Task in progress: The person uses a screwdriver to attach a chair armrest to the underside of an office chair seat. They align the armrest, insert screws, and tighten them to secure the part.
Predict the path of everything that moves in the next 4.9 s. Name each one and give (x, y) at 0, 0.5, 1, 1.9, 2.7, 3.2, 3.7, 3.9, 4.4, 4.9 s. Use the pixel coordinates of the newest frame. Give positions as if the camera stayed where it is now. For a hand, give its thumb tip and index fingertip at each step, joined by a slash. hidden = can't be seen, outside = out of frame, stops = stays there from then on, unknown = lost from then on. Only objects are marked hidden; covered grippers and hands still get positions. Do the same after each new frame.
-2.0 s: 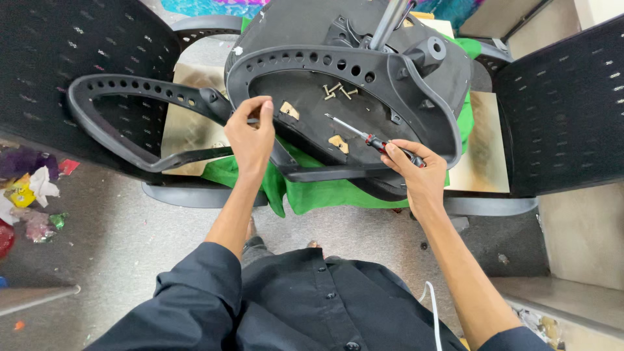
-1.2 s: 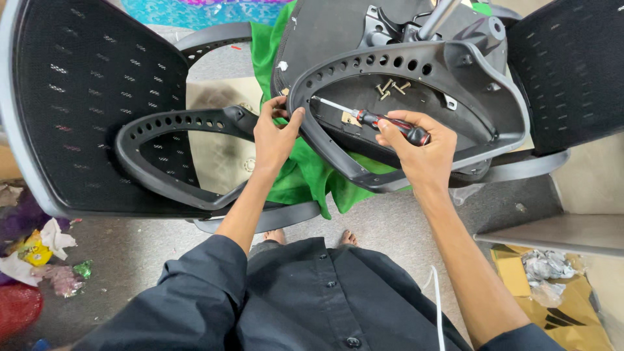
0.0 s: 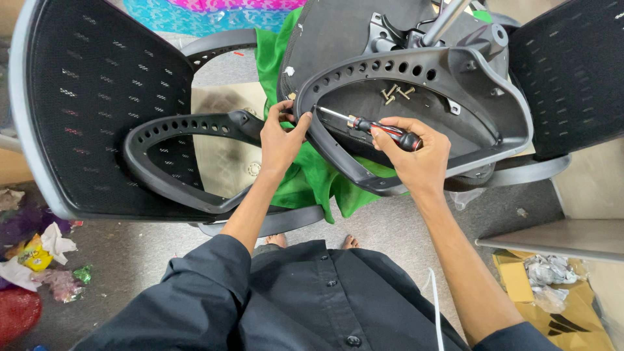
red and black screwdriver: (368, 126) (375, 113) (365, 117) (356, 97) (347, 70) (358, 82) (375, 112) (368, 123) (370, 125) (364, 133)
left hand: (309, 116)/(291, 104) (318, 116)/(308, 115) (318, 116)/(314, 115) (318, 120)/(315, 115) (325, 117)/(318, 113) stops
right hand: (377, 133)/(383, 122) (384, 115)/(389, 107) (371, 131)/(381, 111) (360, 111)/(362, 76) (336, 95)/(342, 61) (349, 110)/(355, 71) (359, 136)/(363, 106) (366, 141)/(361, 112) (346, 127)/(379, 117) (355, 146)/(360, 115)

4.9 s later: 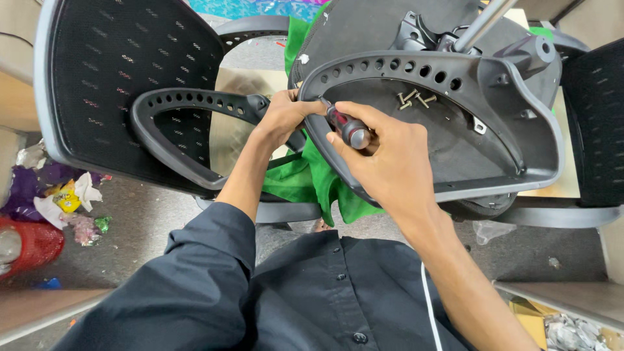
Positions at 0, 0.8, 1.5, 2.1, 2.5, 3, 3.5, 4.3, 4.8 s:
red and black screwdriver: (344, 125) (347, 110) (345, 127) (351, 109) (358, 110) (356, 103) (346, 113) (326, 115) (334, 116)
black perforated loop armrest: (456, 95) (457, 94) (458, 94) (459, 94) (459, 94) (458, 93) (452, 92) (442, 92) (442, 91)
right hand: (332, 138)/(344, 105) (331, 105)/(354, 109) (323, 139)/(331, 108) (333, 109)/(346, 96) (338, 114)/(352, 92) (348, 106)/(359, 119) (337, 132)/(359, 110) (329, 119)/(338, 130) (330, 124)/(342, 121)

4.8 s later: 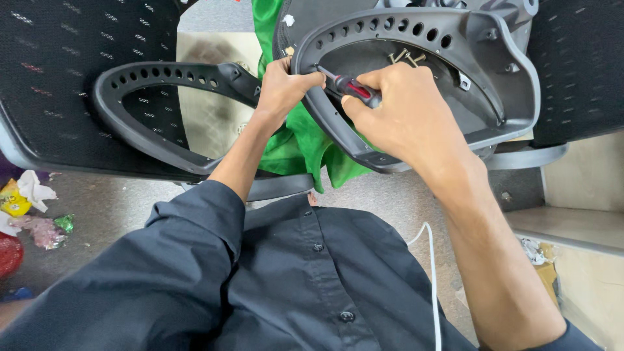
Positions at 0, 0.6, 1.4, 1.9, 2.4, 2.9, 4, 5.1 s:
red and black screwdriver: (353, 89) (360, 87) (350, 86) (356, 84) (355, 74) (356, 77) (354, 82) (360, 74)
right hand: (351, 98)/(359, 94) (350, 96)/(376, 76) (353, 91)/(356, 107) (362, 97)/(364, 92) (356, 80)/(360, 98) (360, 95)/(368, 83) (355, 95)/(368, 96) (358, 90)/(367, 90)

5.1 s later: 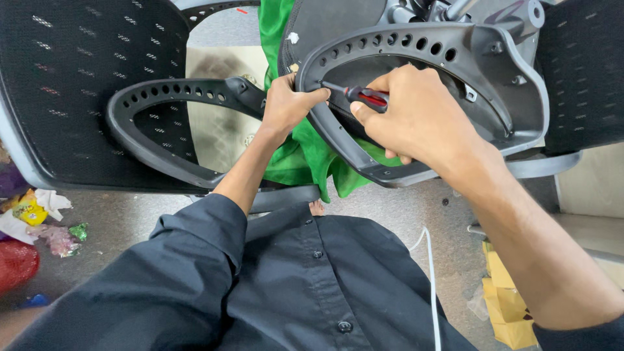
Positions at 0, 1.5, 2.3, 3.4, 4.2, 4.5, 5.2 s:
right hand: (360, 111)/(370, 110) (369, 117)/(366, 98) (360, 118)/(365, 80) (357, 109)/(354, 80) (367, 111)/(369, 91) (352, 97)/(361, 96) (355, 100)/(356, 68)

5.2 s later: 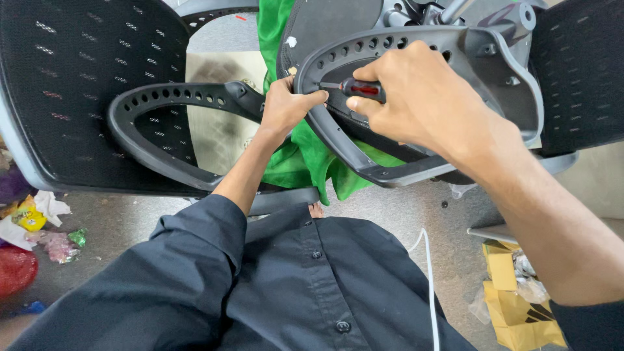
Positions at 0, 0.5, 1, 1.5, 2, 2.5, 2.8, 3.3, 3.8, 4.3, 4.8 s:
red and black screwdriver: (359, 89) (362, 84) (362, 81) (366, 86) (362, 79) (356, 89) (353, 86) (353, 90) (346, 94) (352, 92) (346, 99)
left hand: (322, 97)/(319, 92) (323, 96)/(320, 93) (323, 97)/(320, 92) (323, 97)/(319, 92) (327, 102)/(306, 78) (323, 93)/(301, 62) (322, 94)/(298, 51) stops
right hand: (351, 100)/(352, 70) (362, 100)/(376, 79) (352, 86)/(361, 82) (364, 103)/(361, 65) (357, 81)/(369, 82) (357, 106)/(354, 78) (353, 100)/(359, 79) (345, 109)/(347, 69) (340, 115)/(355, 106) (347, 113)/(354, 88) (344, 117)/(359, 105)

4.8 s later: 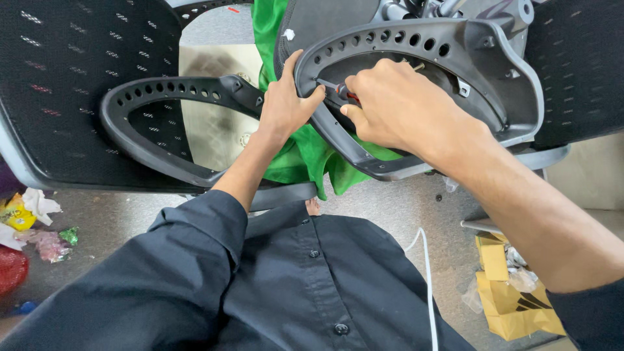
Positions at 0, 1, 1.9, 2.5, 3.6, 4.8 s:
red and black screwdriver: (347, 93) (348, 85) (346, 79) (342, 79) (348, 78) (349, 78)
right hand: (345, 111)/(360, 99) (359, 100)/(367, 90) (356, 72)/(371, 86) (353, 95)/(373, 89) (365, 89)/(363, 77) (356, 83)/(362, 74)

